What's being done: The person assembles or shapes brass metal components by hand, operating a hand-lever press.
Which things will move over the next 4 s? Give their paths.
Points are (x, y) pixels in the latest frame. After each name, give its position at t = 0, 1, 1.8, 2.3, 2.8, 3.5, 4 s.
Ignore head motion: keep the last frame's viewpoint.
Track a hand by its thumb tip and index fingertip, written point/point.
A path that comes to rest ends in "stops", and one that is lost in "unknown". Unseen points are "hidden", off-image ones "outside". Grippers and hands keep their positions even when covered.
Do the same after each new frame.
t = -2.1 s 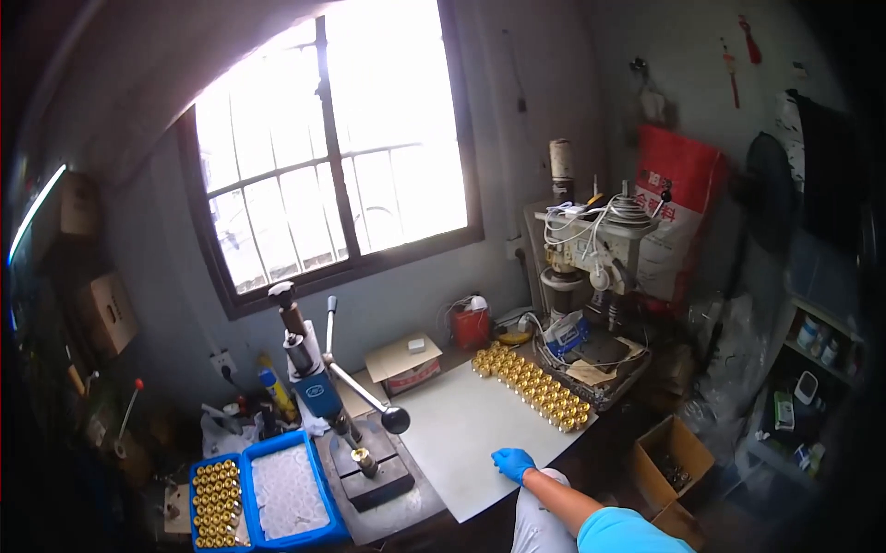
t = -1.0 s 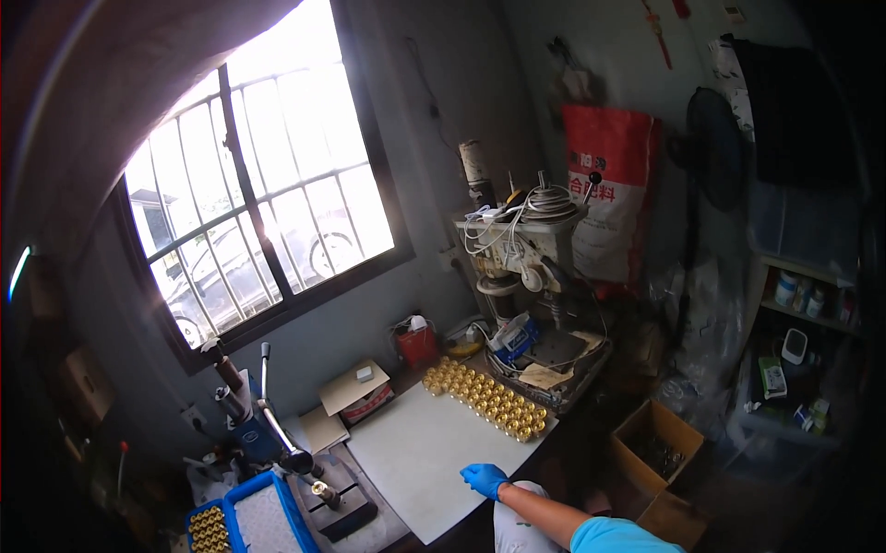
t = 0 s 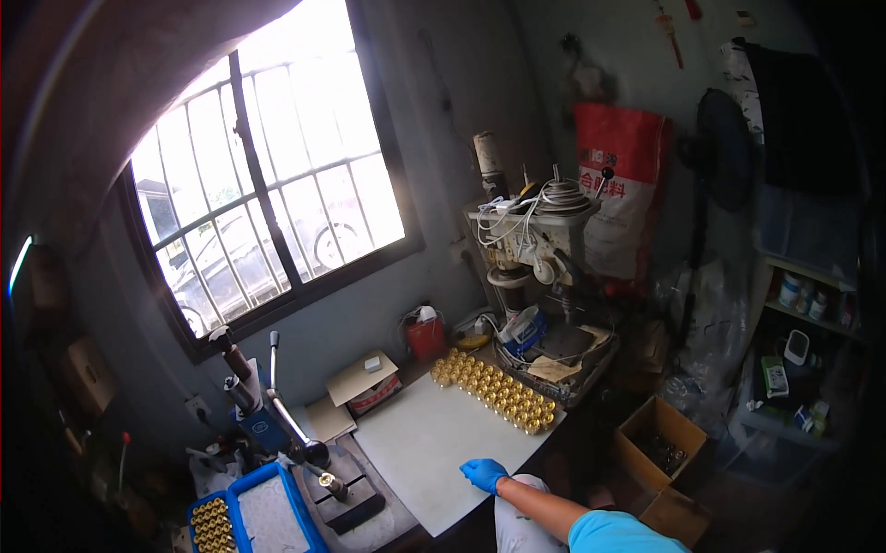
metal press lever with black ball knob: (291, 423) (291, 423) (291, 423) (273, 436) (325, 434) (298, 425) (298, 425)
round brass component: (327, 480) (327, 480) (327, 480) (327, 480) (327, 480) (332, 482) (396, 455)
round brass component: hidden hidden outside outside (291, 518) (314, 499) (326, 486)
left hand: outside outside outside (237, 551)/(227, 552) (301, 521)/(287, 512) (323, 499)/(312, 497) (341, 484)/(327, 485)
right hand: (460, 467)/(464, 470) (483, 455)/(483, 456) (478, 458)/(477, 459) (324, 447)/(312, 417) (352, 445)/(363, 450) (337, 488)/(334, 474) (396, 460)/(397, 449)

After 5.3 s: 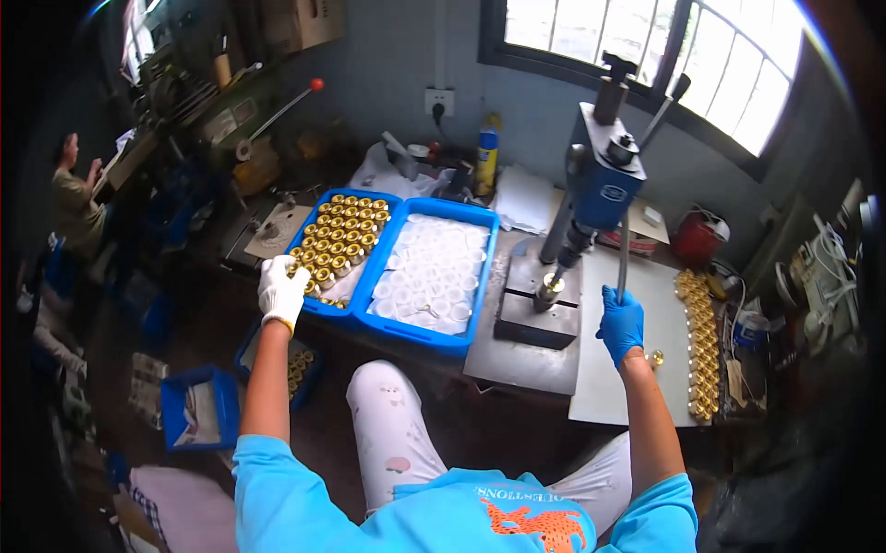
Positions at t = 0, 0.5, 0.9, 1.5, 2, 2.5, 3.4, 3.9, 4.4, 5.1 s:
metal press lever with black ball knob: (624, 256) (613, 263) (680, 256) (680, 256) (680, 256) (665, 252) (619, 271) (681, 250) stops
round brass component: (552, 285) (552, 285) (549, 290) (581, 299) (629, 343) (629, 344) (629, 344) (629, 344) (629, 344) hidden
round brass component: (292, 268) (329, 266) (360, 265) (413, 262) (555, 288) (552, 285) (552, 285) (550, 288) (552, 286) (595, 313)
left hand: (303, 272)/(292, 262) (314, 293)/(295, 289) (316, 293)/(299, 282) (415, 274)/(395, 258) (553, 292)/(541, 274) (424, 275)/(409, 261) (299, 283)/(278, 283) (298, 286)/(289, 286) (296, 279)/(292, 279) (295, 281)/(291, 279)
right hand: (597, 289)/(596, 293) (612, 277)/(587, 284) (547, 304)/(566, 280) (574, 304)/(584, 293) (622, 341)/(632, 334) (682, 317)/(687, 277) (632, 276)/(594, 278) (561, 302)/(570, 281) (553, 302)/(564, 281) (595, 321)/(602, 310)

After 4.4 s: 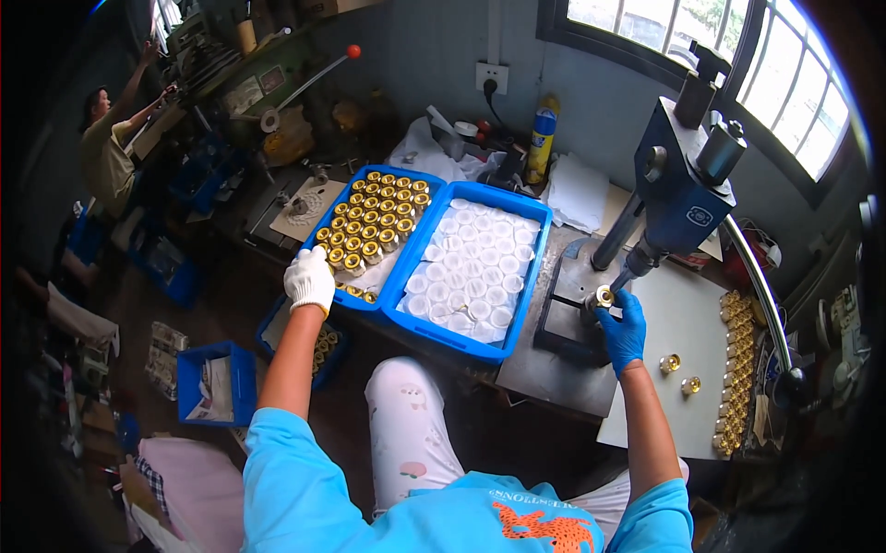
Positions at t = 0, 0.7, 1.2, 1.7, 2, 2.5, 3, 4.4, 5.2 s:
round brass component: (604, 296) (641, 328) (640, 342) stops
round brass component: hidden hidden hidden hidden (324, 236) (568, 294) (597, 295) (601, 296) (644, 397)
round brass component: hidden hidden hidden hidden hidden hidden hidden (294, 244) (595, 295)
left hand: (322, 260)/(319, 260) (321, 263)/(317, 260) (324, 266)/(323, 268) (325, 257)/(322, 252) (330, 258)/(324, 245) (582, 300)/(580, 273) (605, 305)/(598, 280) (304, 248)/(289, 239) (602, 302)/(593, 289)
right hand: (599, 310)/(614, 289) (638, 335)/(647, 323) (637, 347)/(647, 338) (656, 380)/(668, 361) (669, 411)/(681, 395) (683, 411)/(695, 397) (793, 382)/(799, 335) (606, 308)/(622, 283) (641, 396)/(648, 389)

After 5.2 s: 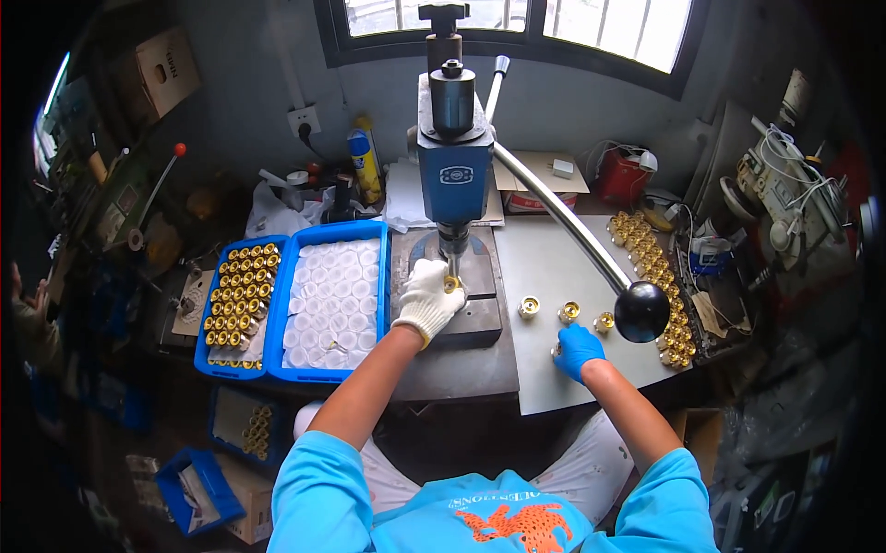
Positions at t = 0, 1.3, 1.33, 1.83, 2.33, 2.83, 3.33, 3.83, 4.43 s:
metal press lever with black ball knob: (565, 218) (492, 243) (488, 245) (563, 217) (563, 217) (563, 217) (512, 230) (503, 244) (532, 228)
round brass component: (451, 283) (466, 279) (466, 279) (462, 280) (540, 297) (602, 343) stops
round brass component: hidden (213, 337) (212, 339) (263, 310) (435, 286) (447, 285) stops
left hand: (459, 287)/(445, 279) (226, 342)/(213, 336) (223, 343)/(210, 338) (276, 322)/(259, 306) (438, 295)/(425, 282) (438, 301)/(423, 276) (227, 346)/(214, 333) (234, 347)/(221, 340) (224, 340)/(209, 339)
right hand: (553, 353)/(559, 343) (520, 246)/(518, 249) (513, 246)/(510, 249) (460, 296)/(467, 261) (529, 309)/(538, 289) (596, 345)/(613, 329) (628, 271)/(621, 216) (515, 248)/(515, 254) (506, 268)/(497, 255)

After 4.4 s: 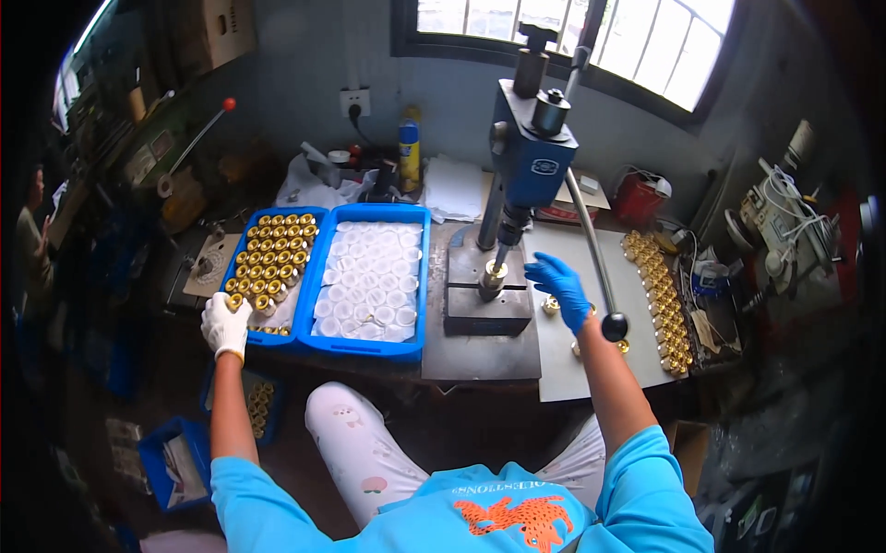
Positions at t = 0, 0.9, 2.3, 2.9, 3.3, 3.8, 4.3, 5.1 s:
metal press lever with black ball knob: (592, 242) (592, 242) (592, 242) (592, 242) (592, 242) (601, 228) (563, 233) (639, 214)
round brass component: (496, 271) (622, 302) hidden hidden hidden hidden hidden hidden
round brass component: (234, 301) (502, 272) (502, 271) (502, 271) (502, 271) (502, 271) (502, 271) (508, 266)
round brass component: hidden hidden hidden hidden hidden (269, 299) (265, 299) (461, 276)
left hand: (251, 299)/(234, 297) (500, 281)/(487, 265) (359, 364)/(342, 353) (353, 375)/(333, 353) (341, 383)/(326, 362) (296, 341)/(271, 325) (277, 302)/(259, 301) (473, 284)/(456, 277)
right hand: (548, 264)/(538, 253) (615, 302)/(621, 298) (621, 275)/(631, 269) (610, 276)/(627, 259) (638, 278)/(635, 265) (604, 296)/(624, 246) (552, 245)/(549, 246) (498, 280)/(505, 261)

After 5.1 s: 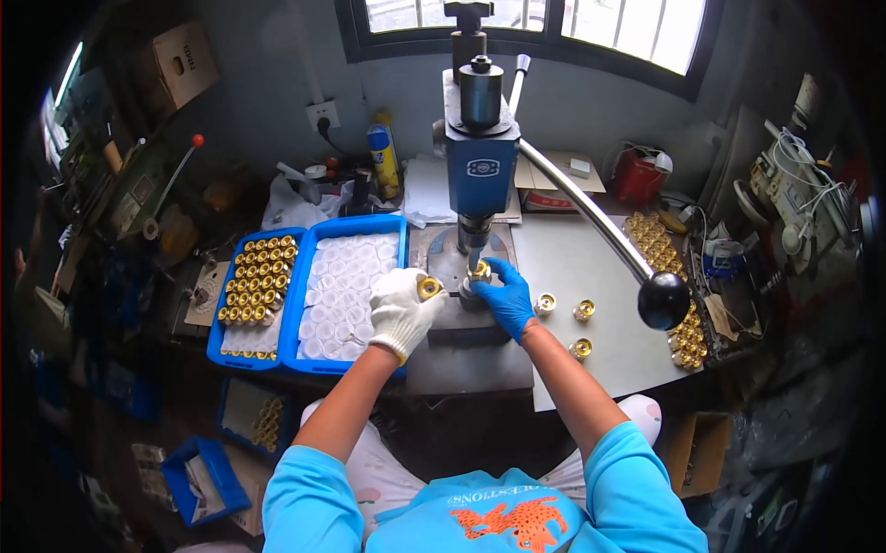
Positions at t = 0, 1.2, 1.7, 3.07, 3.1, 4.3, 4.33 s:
round brass component: (429, 288) (473, 276) stops
left hand: (443, 295)/(426, 288) (393, 384)/(377, 356) (358, 417)/(344, 395) (265, 341)/(247, 329) (263, 337)/(244, 324) (289, 300)/(269, 292) (299, 299)/(278, 291)
right hand: (475, 284)/(483, 263) (563, 304)/(594, 278) (578, 294)/(591, 279) (610, 309)/(608, 231) (601, 298)/(612, 234) (470, 289)/(477, 260) (468, 287)/(474, 260)

